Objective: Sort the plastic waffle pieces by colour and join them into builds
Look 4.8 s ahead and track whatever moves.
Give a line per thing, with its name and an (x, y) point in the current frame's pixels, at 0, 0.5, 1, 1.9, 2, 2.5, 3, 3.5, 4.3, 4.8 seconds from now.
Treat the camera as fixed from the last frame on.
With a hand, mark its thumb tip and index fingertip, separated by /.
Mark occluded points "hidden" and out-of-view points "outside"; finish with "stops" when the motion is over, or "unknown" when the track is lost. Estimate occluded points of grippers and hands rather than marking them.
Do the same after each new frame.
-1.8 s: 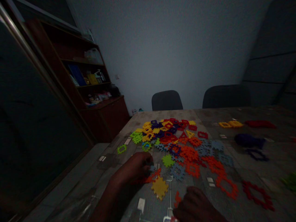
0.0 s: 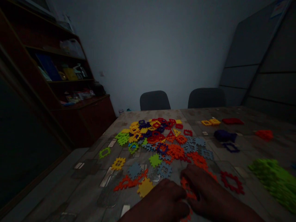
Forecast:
orange square window piece: (188, 187) (187, 178) (188, 186) stops
orange triangle piece: hidden hidden hidden hidden hidden (192, 163) (192, 170) stops
orange triangle piece: (186, 216) (180, 209) (170, 198) stops
left hand: (186, 221)/(184, 216) (175, 212)/(171, 208) unknown
right hand: (191, 195)/(184, 187) (187, 182)/(188, 187) (199, 169)/(200, 177) (208, 191)/(194, 171) (208, 193)/(193, 173) (201, 171)/(192, 167) (196, 175)/(188, 170) (202, 171)/(201, 177) (200, 168)/(194, 163) (198, 167)/(192, 157)

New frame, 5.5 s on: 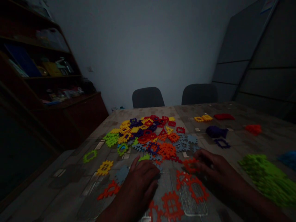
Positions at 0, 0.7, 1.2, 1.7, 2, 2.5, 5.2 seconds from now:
orange square arch piece: (191, 165) (182, 202) (179, 204) (167, 208) (172, 201) stops
left hand: (152, 180)/(162, 178) (153, 181)/(160, 181) (151, 179)/(159, 178) (148, 176)/(156, 174) (151, 180)/(158, 180) (168, 208)/(175, 188) unknown
right hand: (193, 162)/(195, 168) (178, 206)/(181, 193) (184, 203)/(178, 193) (166, 209)/(158, 188) (187, 184)/(177, 172) (200, 178)/(190, 171) (186, 170)/(181, 166)

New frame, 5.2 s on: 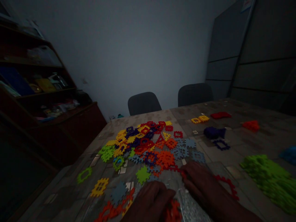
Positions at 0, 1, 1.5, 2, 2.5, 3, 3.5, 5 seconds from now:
orange square frame with round hole: hidden (192, 181) (196, 182) (201, 182) (201, 182) (195, 185) (190, 189) (179, 184)
orange triangle piece: (183, 190) (183, 190) (184, 186) (178, 191) (174, 188) stops
right hand: (186, 180)/(180, 176) (190, 169)/(189, 172) (187, 193)/(182, 179) (186, 195)/(173, 186) (210, 211)/(197, 197) (212, 212)/(197, 199) (196, 198)/(185, 176) (187, 182)/(179, 175)

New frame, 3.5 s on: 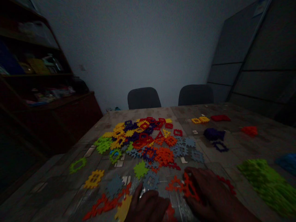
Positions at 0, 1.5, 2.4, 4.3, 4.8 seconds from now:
orange square frame with round hole: (190, 187) (179, 182) hidden hidden hidden
orange triangle piece: (175, 184) (175, 184) (169, 184) (186, 196) (185, 196)
orange triangle piece: (99, 207) (99, 207) hidden hidden (113, 185)
left hand: (167, 221)/(167, 205) outside/(169, 204) (127, 181)/(131, 167) (99, 216)/(111, 199) (112, 184)/(121, 176)
right hand: (192, 196)/(183, 174) (185, 180)/(177, 172) (187, 182)/(176, 176) (192, 193)/(185, 190) (191, 192)/(184, 186)

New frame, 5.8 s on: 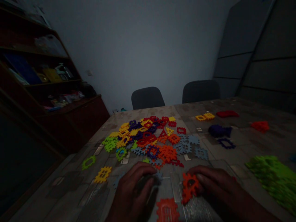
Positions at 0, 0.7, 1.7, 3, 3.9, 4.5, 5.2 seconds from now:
orange triangle piece: (190, 186) (189, 194) (189, 194) hidden hidden hidden hidden
orange triangle piece: (130, 189) (130, 189) (135, 174) (181, 209) (186, 196) (188, 190) (188, 191)
left hand: (152, 178)/(157, 179) (126, 176)/(129, 174) (130, 178)/(129, 181) (161, 210)/(167, 190) (149, 192)/(155, 181) outside/(174, 191) outside/(167, 182)
right hand: (194, 174)/(187, 185) (195, 185)/(193, 185) (199, 196)/(186, 184) (186, 198)/(183, 201) unknown

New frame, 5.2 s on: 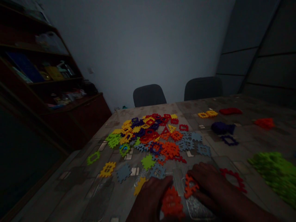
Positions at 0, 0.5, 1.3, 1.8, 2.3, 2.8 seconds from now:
solid orange square piece: (170, 150) (170, 150) (173, 151) (169, 147) (160, 159) (161, 159)
left hand: (175, 217)/(171, 177) outside/(176, 181) (170, 163)/(175, 148) (165, 153)/(169, 136) (152, 156)/(160, 145) (159, 166)/(161, 147)

